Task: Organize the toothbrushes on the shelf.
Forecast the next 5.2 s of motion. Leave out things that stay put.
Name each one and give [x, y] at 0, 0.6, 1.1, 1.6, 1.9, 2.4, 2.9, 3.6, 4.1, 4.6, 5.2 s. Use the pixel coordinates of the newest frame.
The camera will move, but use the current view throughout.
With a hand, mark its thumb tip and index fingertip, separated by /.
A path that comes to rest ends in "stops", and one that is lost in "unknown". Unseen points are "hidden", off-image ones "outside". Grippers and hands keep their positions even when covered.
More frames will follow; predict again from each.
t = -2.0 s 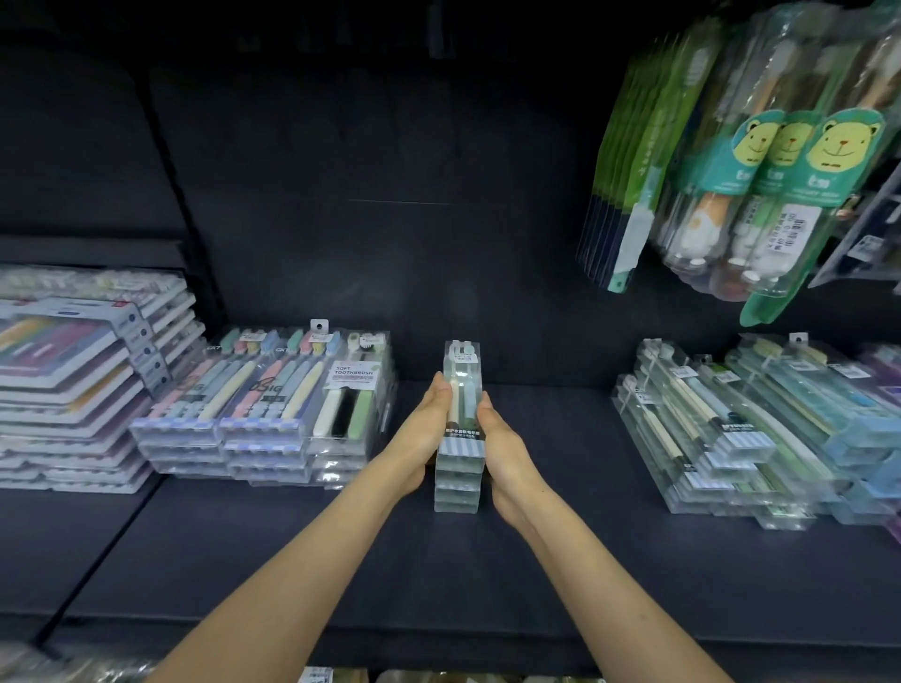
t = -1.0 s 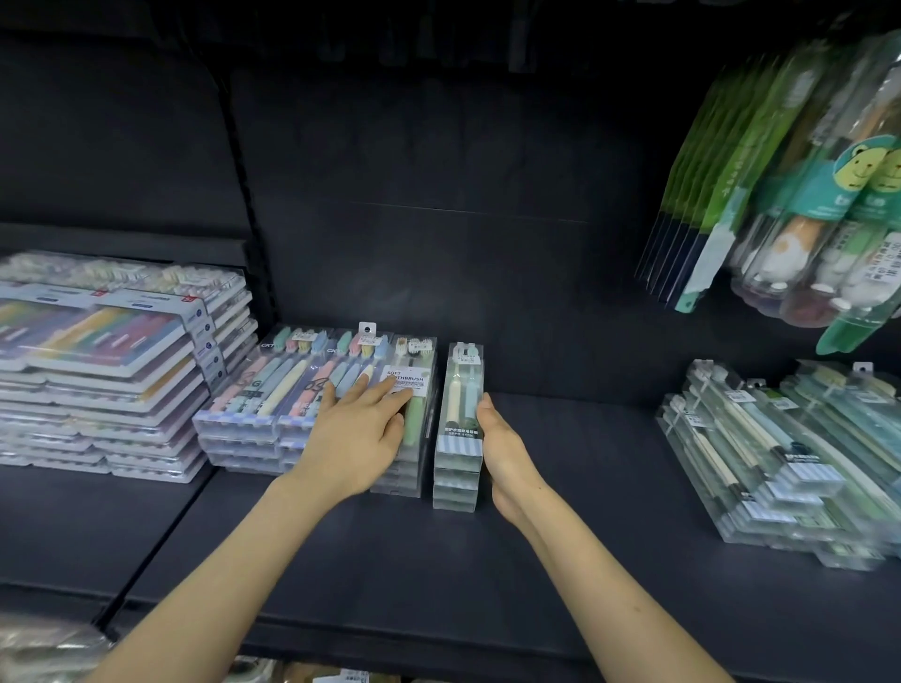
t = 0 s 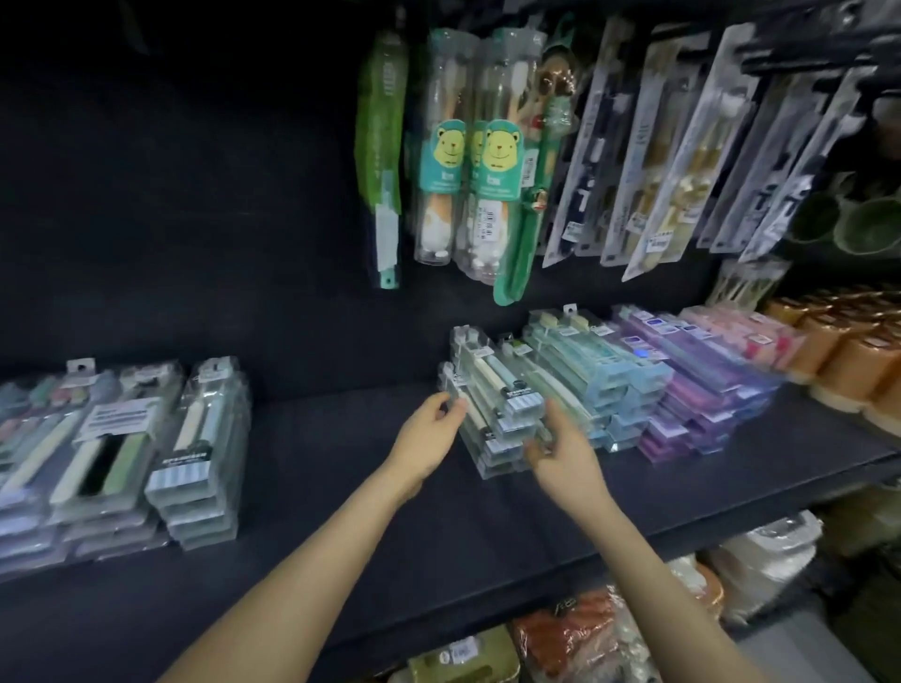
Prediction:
stack of striped twin toothbrush boxes: [491, 401] [477, 403] [466, 406] [455, 408] [428, 437] [376, 448] [375, 454] [382, 452] [390, 467] [388, 462] [334, 449]
left hand: [464, 395]/[453, 388] [471, 385]/[471, 389] [459, 387]/[469, 407] [452, 381]/[476, 405] [443, 419]/[455, 435] [398, 468]/[367, 409] [404, 516]/[335, 408] [400, 469]/[353, 404] [405, 430]/[399, 459] [385, 410]/[371, 437] [153, 423]/[174, 408]
right hand: [528, 441]/[542, 392] [518, 465]/[508, 422] [485, 463]/[477, 430] [464, 383]/[436, 406] [438, 431]/[413, 436] [388, 472]/[387, 423] [369, 478]/[381, 423] [383, 432]/[359, 418] [400, 418]/[377, 447] [388, 411]/[377, 452] [331, 419]/[319, 443]

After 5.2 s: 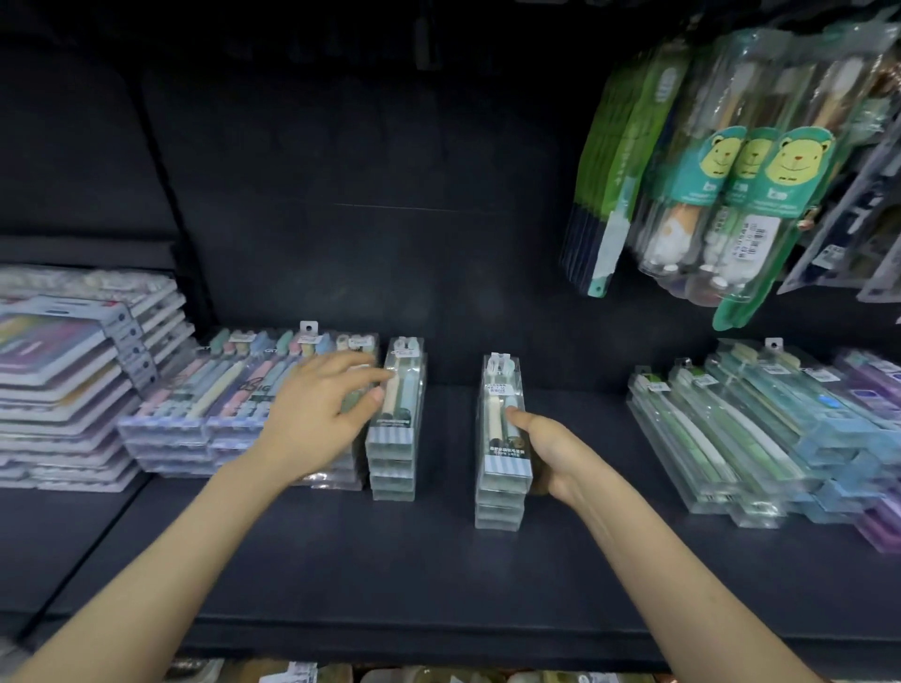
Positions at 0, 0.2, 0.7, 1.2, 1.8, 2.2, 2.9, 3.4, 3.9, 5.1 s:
stack of striped twin toothbrush boxes: [503, 442] [468, 425] [437, 417] [436, 418] [454, 412] stops
stack of clear green toothbrush boxes: [681, 442] [681, 442] [681, 442] [681, 442] [681, 442] [679, 436] [689, 460] [606, 461] [559, 464] [558, 465]
stack of clear green toothbrush boxes: [735, 437] [735, 437] [735, 437] [735, 437] [735, 437] [731, 432] [743, 448] [708, 447] [659, 457] [614, 467]
left hand: [386, 387]/[390, 377] [389, 399]/[401, 383] [378, 413]/[400, 389] [379, 412]/[397, 380] [656, 433]/[640, 423] [708, 447]/[691, 427] [718, 468]/[704, 478] [633, 462]/[594, 464] [582, 470]/[568, 477] [556, 466]/[561, 453]
right hand: [503, 413]/[490, 434] [471, 395]/[458, 417] [439, 388]/[426, 411] [454, 374]/[464, 395] [750, 464]/[784, 450] [749, 458]/[778, 454] [760, 473]/[783, 467] [727, 474]/[750, 474] [661, 480]/[666, 473] [608, 487]/[585, 449]

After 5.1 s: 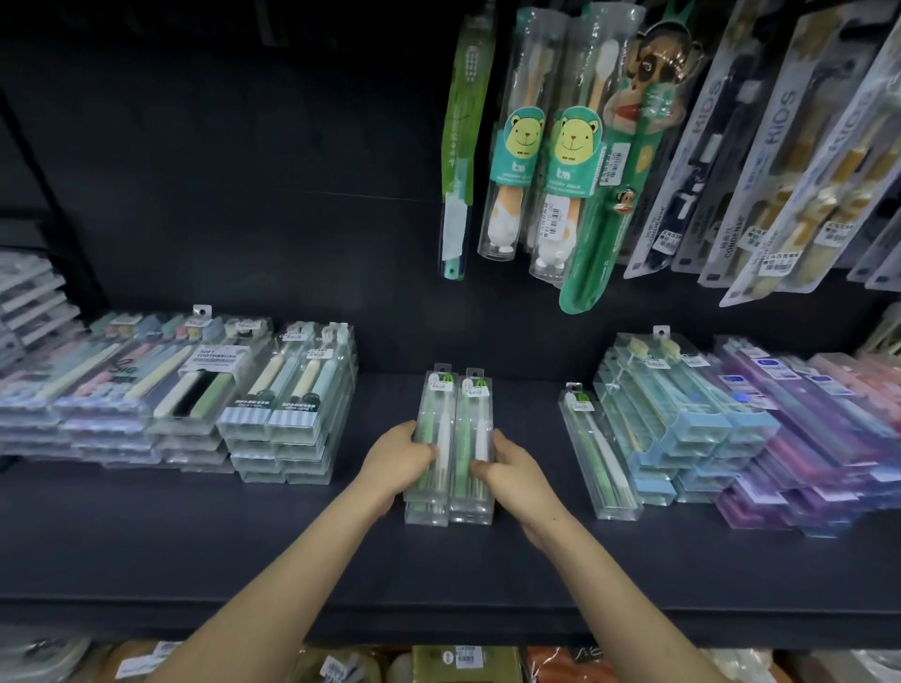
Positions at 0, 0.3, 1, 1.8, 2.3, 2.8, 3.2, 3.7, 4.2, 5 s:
stack of clear green toothbrush boxes: [432, 448] [405, 424] [355, 423] [353, 410] [357, 414] [352, 423] stops
stack of clear green toothbrush boxes: [473, 448] [442, 425] [394, 422] [394, 406] stops
single clear green toothbrush box: [598, 453] [598, 453] [598, 453] [598, 453] [598, 453] [598, 453] [587, 443] [481, 401] [360, 394] [354, 388]
left hand: [429, 448]/[441, 436] [392, 426]/[391, 383] [306, 471]/[304, 401] [322, 459]/[326, 409] [330, 458]/[335, 417] [347, 457]/[356, 421] [397, 494]/[401, 451] [371, 457]/[369, 430] [295, 440]/[301, 423] [493, 422]/[488, 408]
right hand: [475, 468]/[460, 432] [442, 447]/[427, 413] [378, 440]/[390, 392] [340, 469]/[376, 399] [355, 483]/[382, 406] [388, 466]/[422, 404] [565, 483]/[592, 472] [479, 442]/[494, 412] [333, 432]/[360, 397] [702, 429]/[709, 417]

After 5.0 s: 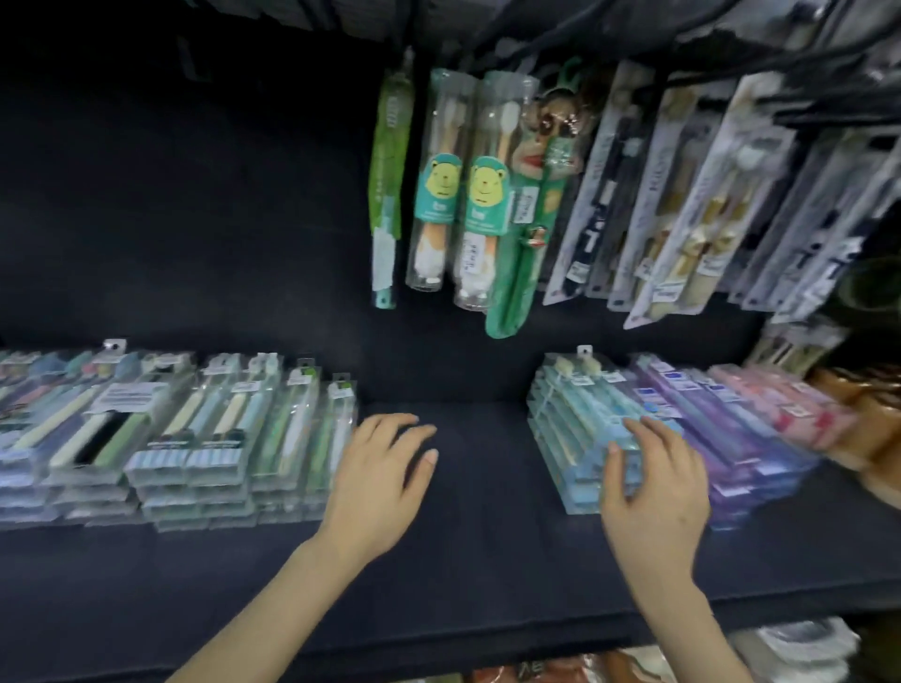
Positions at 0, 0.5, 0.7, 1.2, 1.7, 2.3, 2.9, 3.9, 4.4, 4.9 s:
stack of light blue toothbrush boxes: [591, 427] [612, 429] [610, 430] [604, 431] [598, 431] [585, 429] [585, 428] [429, 431] [412, 428] [412, 428]
left hand: [430, 446]/[426, 433] [606, 394]/[585, 428] [608, 408]/[605, 425] [594, 399]/[596, 420] [586, 399]/[585, 416] [569, 396]/[570, 414] [563, 381]/[588, 415] [402, 388]/[433, 411] [386, 384]/[408, 413] [407, 469]/[375, 379]
right hand: [617, 440]/[624, 429] [655, 466]/[687, 439] [630, 458]/[676, 416] [666, 508]/[656, 441] [665, 514]/[661, 468] [626, 505]/[628, 456] [653, 418]/[639, 408] [457, 400]/[430, 401] [439, 399]/[415, 394] [416, 501]/[458, 414]

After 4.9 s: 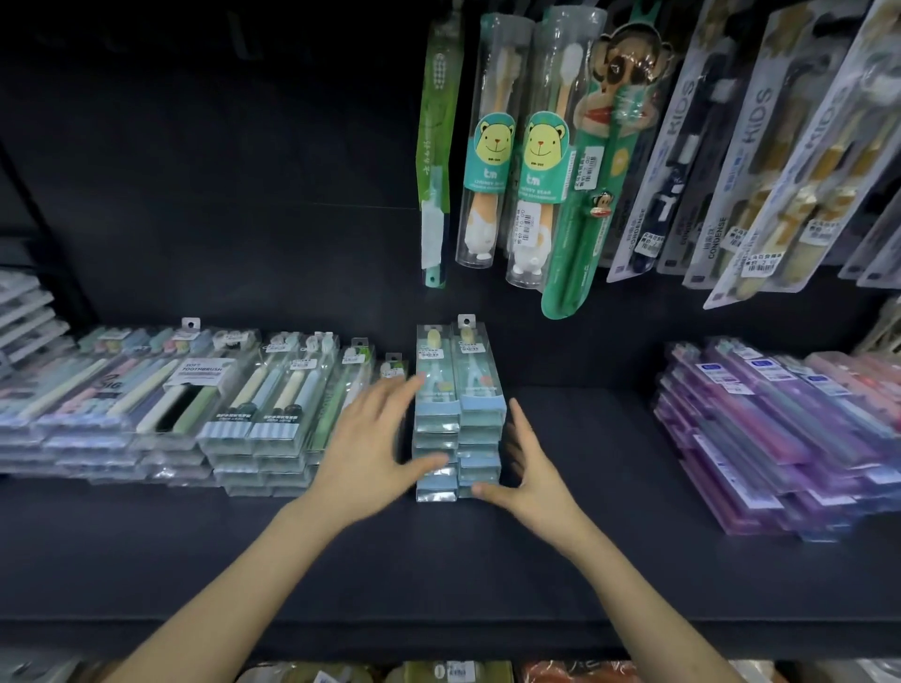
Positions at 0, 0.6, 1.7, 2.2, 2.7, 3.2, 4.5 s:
left hand: [453, 453]/[421, 360] [453, 500]/[421, 376] [447, 433]/[428, 367] [443, 430]/[417, 364] [444, 431]/[417, 364] [441, 427]/[418, 364] [436, 441]/[408, 361]
right hand: [462, 486]/[508, 399] [459, 483]/[484, 414] [458, 463]/[491, 396] [477, 449]/[508, 387] [483, 456]/[505, 392] [470, 445]/[490, 386] [496, 478]/[531, 409]

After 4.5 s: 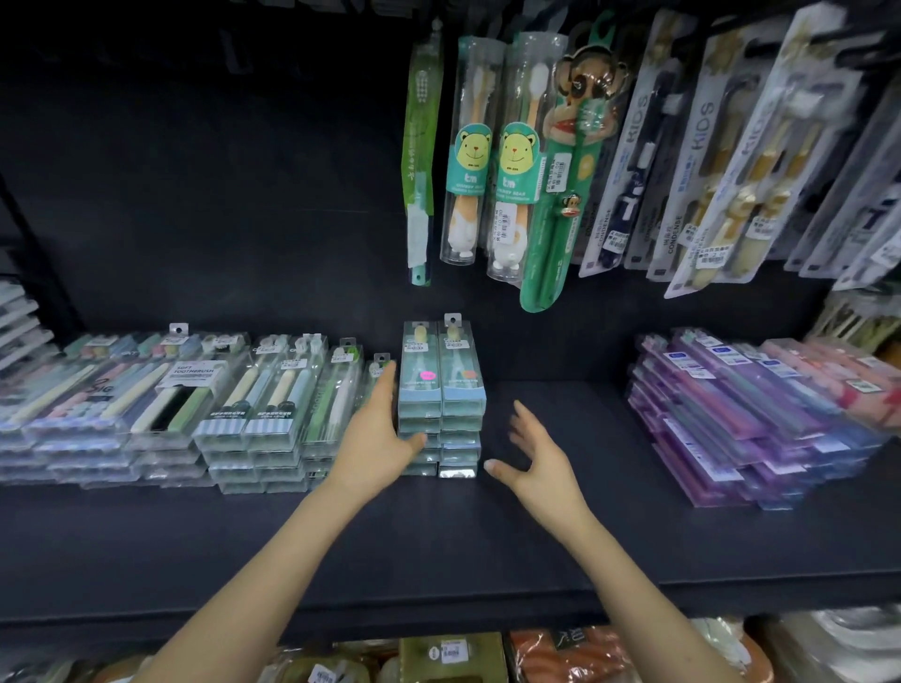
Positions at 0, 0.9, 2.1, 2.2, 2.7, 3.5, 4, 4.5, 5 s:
bunch of purple toothbrush packs: [708, 394] [712, 389] [686, 397] [678, 400] [584, 442] [590, 442] [592, 440] [594, 460] [595, 460]
purple toothbrush pack: [757, 386] [759, 377] [794, 375] [795, 374] [693, 424] [743, 434] stops
purple toothbrush pack: hidden hidden hidden hidden [716, 409] [713, 405] [679, 396] [561, 427] [560, 426]
left hand: [427, 431]/[398, 356] [698, 390]/[677, 381] [699, 387]/[671, 385] [688, 392]/[663, 390] [572, 431]/[550, 435] [567, 458]/[552, 434] [571, 451]/[560, 433] [573, 441]/[575, 421] [566, 423]/[540, 412]
right hand: [484, 464]/[515, 399] [757, 405]/[772, 382] [737, 394]/[750, 400] [731, 397]/[747, 402] [626, 446]/[632, 450] [751, 450]/[771, 435] [681, 420]/[691, 410] [651, 429]/[656, 421] [687, 430]/[714, 439]

